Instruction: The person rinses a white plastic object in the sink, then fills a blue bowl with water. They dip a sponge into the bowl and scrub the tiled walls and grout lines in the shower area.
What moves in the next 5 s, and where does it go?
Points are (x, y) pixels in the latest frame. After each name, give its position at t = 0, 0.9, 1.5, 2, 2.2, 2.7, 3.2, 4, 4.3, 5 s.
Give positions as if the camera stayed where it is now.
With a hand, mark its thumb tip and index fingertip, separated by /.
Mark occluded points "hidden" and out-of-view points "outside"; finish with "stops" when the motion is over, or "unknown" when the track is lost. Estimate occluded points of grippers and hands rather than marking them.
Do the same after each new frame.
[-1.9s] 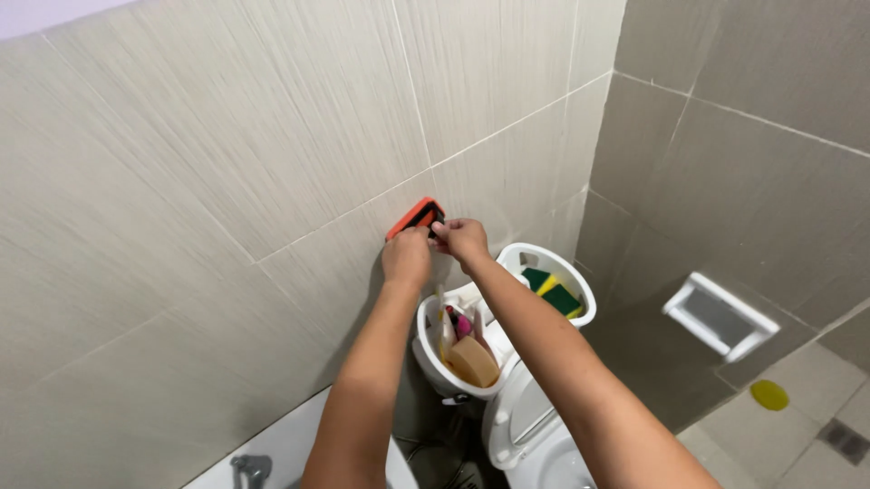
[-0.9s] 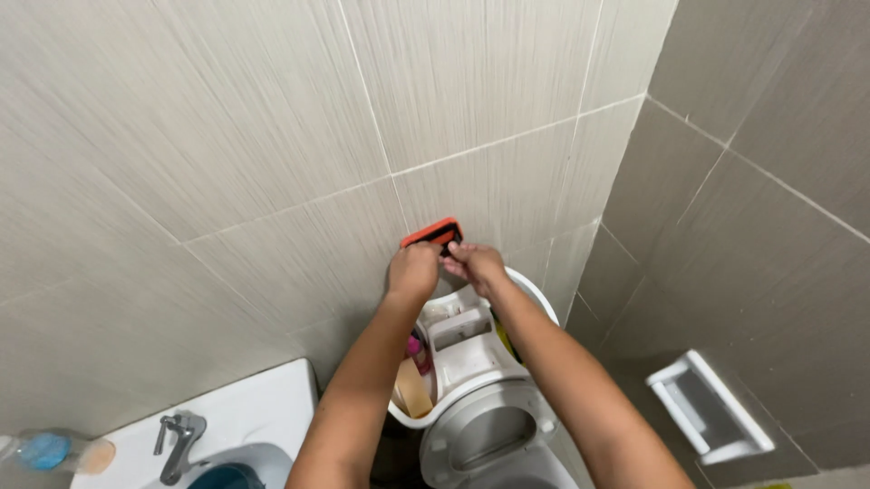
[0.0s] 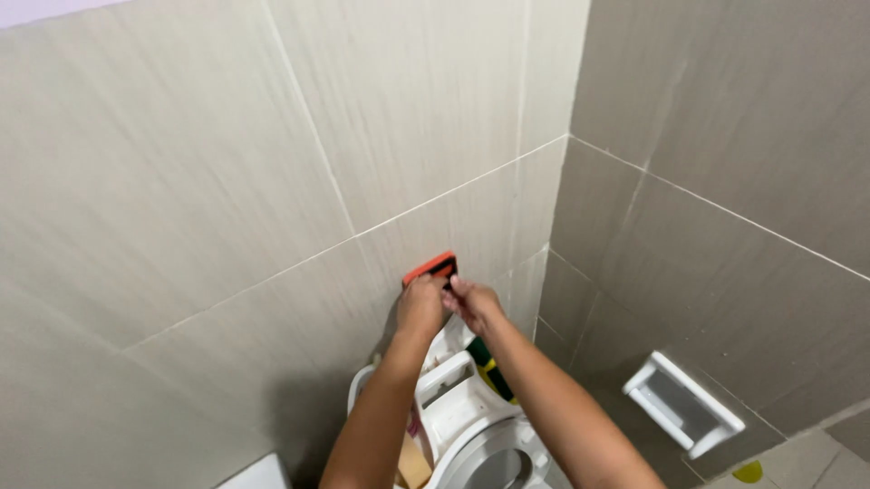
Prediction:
orange scrubbing sponge with black handle: (431, 273) (470, 230) (476, 264) (512, 187) (516, 212) (527, 185) (551, 198) (614, 234) (595, 246) (648, 263)
left hand: (446, 294)/(448, 286) (485, 248)/(486, 241) (491, 280)/(488, 276) (533, 203)/(529, 203) (532, 225)/(531, 224) (547, 200)/(545, 194) (548, 209)/(539, 198) (605, 244)/(593, 224) (590, 250)/(573, 236) (644, 273)/(626, 250)
right hand: (451, 276)/(449, 280) (489, 234)/(484, 238) (493, 271)/(488, 274) (530, 196)/(524, 197) (532, 221)/(527, 222) (541, 192)/(536, 192) (554, 212)/(547, 203) (654, 271)/(634, 263) (697, 316)/(669, 307) (773, 363)/(728, 346)

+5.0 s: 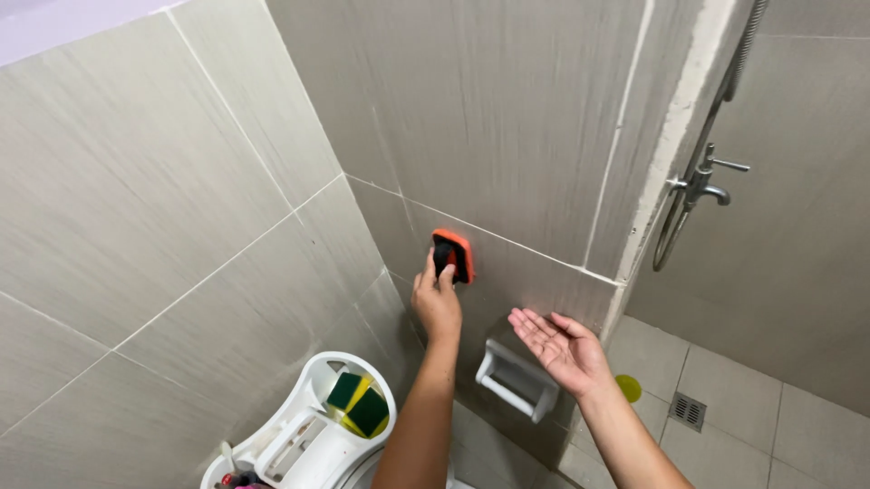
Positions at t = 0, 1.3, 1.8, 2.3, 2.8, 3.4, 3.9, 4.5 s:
orange scrubbing sponge with black handle: (451, 257) (529, 305) (553, 286) (566, 318) (588, 327) (596, 330) (611, 273) (599, 324)
left hand: (451, 266)/(431, 251) (530, 318)/(507, 301) (562, 303)/(533, 282) (576, 332)/(551, 312) (629, 346)/(626, 351) (625, 337)/(615, 340) (642, 288)/(637, 288) (625, 353)/(627, 335)
right hand: (552, 316)/(526, 311) (597, 335)/(563, 331) (612, 309)/(572, 331) (594, 323)/(565, 342) (605, 334)/(593, 332) (614, 325)/(603, 315) (631, 273)/(614, 263) (610, 314)/(605, 313)

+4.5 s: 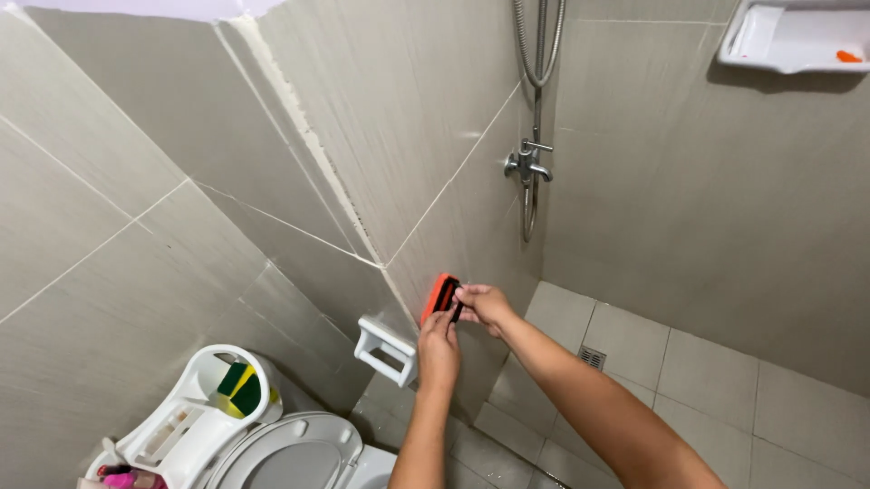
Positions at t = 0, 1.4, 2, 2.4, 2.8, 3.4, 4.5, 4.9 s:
orange scrubbing sponge with black handle: (442, 300) (455, 274) (460, 192) (467, 220) (474, 229) (480, 225) (486, 176) (501, 191)
left hand: (452, 324)/(455, 309) (463, 303)/(469, 277) (469, 217)/(476, 204) (478, 240)/(486, 229) (482, 246)/(488, 236) (496, 240)/(497, 228) (498, 200)/(498, 181) (515, 204)/(516, 196)
right hand: (457, 290)/(460, 289) (464, 267)/(464, 268) (474, 180)/(472, 183) (481, 211)/(480, 214) (483, 224)/(484, 225) (485, 223)/(482, 223) (499, 184)/(484, 182) (510, 191)/(501, 196)

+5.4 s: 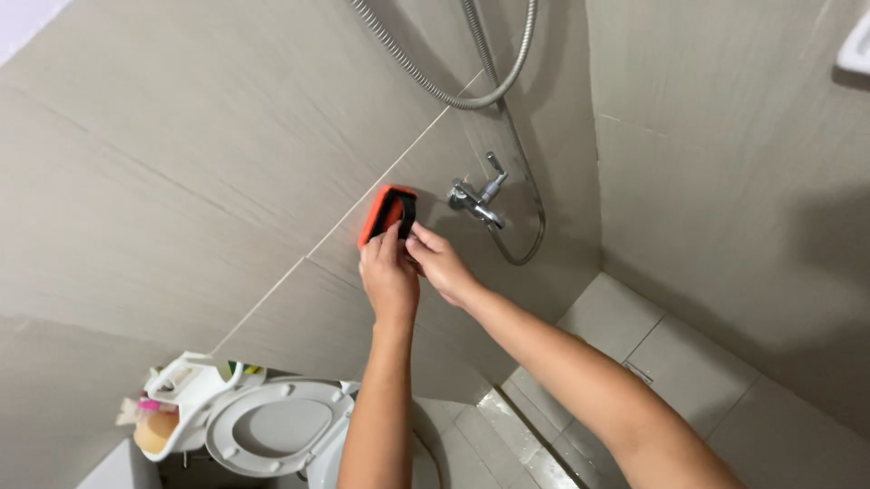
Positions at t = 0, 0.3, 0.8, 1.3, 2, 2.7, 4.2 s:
orange scrubbing sponge with black handle: (389, 217) (434, 243) (407, 271) (435, 299) (508, 292) (567, 282) (540, 74)
left hand: (398, 245)/(399, 226) (437, 263)/(439, 249) (417, 297)/(416, 283) (442, 319)/(445, 310) (520, 315)/(517, 302) (576, 307)/(578, 293) (570, 99)/(558, 65)
right hand: (399, 237)/(404, 218) (435, 258)/(439, 246) (413, 292)/(414, 275) (445, 320)/(448, 304) (538, 312)/(532, 299) (573, 293)/(569, 292) (557, 69)/(550, 77)

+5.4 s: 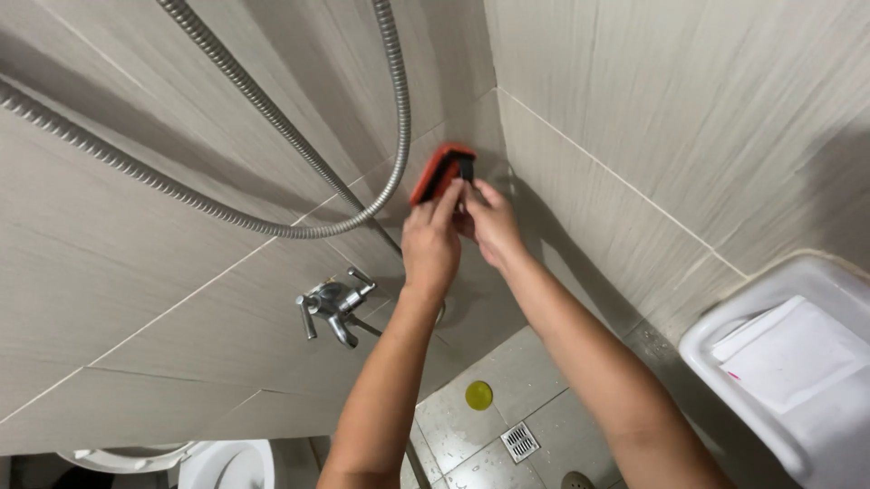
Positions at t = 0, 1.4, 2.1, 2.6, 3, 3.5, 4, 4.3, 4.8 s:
orange scrubbing sponge with black handle: (443, 175) (486, 224) (448, 256) (486, 216) (534, 221) (546, 234) (528, 178) (539, 243) (501, 153)
left hand: (446, 214)/(458, 186) (497, 243)/(498, 233) (449, 269)/(451, 258) (484, 242)/(481, 229) (520, 231)/(513, 218) (538, 244)/(534, 230) (517, 195)/(508, 174) (533, 258)/(527, 242) (485, 168)/(473, 148)
right hand: (460, 181)/(465, 179) (490, 230)/(486, 229) (452, 275)/(460, 261) (499, 237)/(502, 229) (538, 259)/(535, 241) (545, 271)/(559, 252) (520, 211)/(528, 187) (528, 252)/(536, 237) (501, 197)/(497, 167)

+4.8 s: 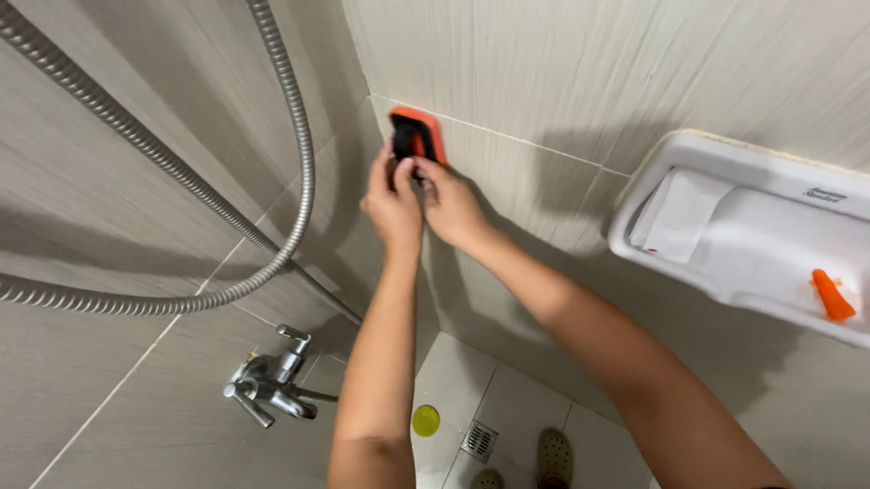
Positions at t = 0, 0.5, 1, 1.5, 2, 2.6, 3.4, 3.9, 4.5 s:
orange scrubbing sponge with black handle: (416, 141) (416, 209) (464, 212) (518, 197) (534, 251) (579, 202) (609, 266) (637, 290) (660, 310)
left hand: (407, 158)/(389, 143) (409, 219)/(396, 208) (461, 224)/(446, 216) (513, 213)/(502, 195) (534, 265)/(524, 256) (575, 224)/(564, 204) (604, 280)/(599, 270) (638, 311)/(640, 300) (669, 333)/(668, 325)
right hand: (427, 183)/(413, 158) (429, 243)/(416, 221) (478, 245)/(473, 222) (515, 229)/(508, 210) (537, 280)/(535, 264) (572, 259)/(580, 229) (606, 309)/(607, 286) (631, 339)/(637, 315) (659, 345)/(654, 329)

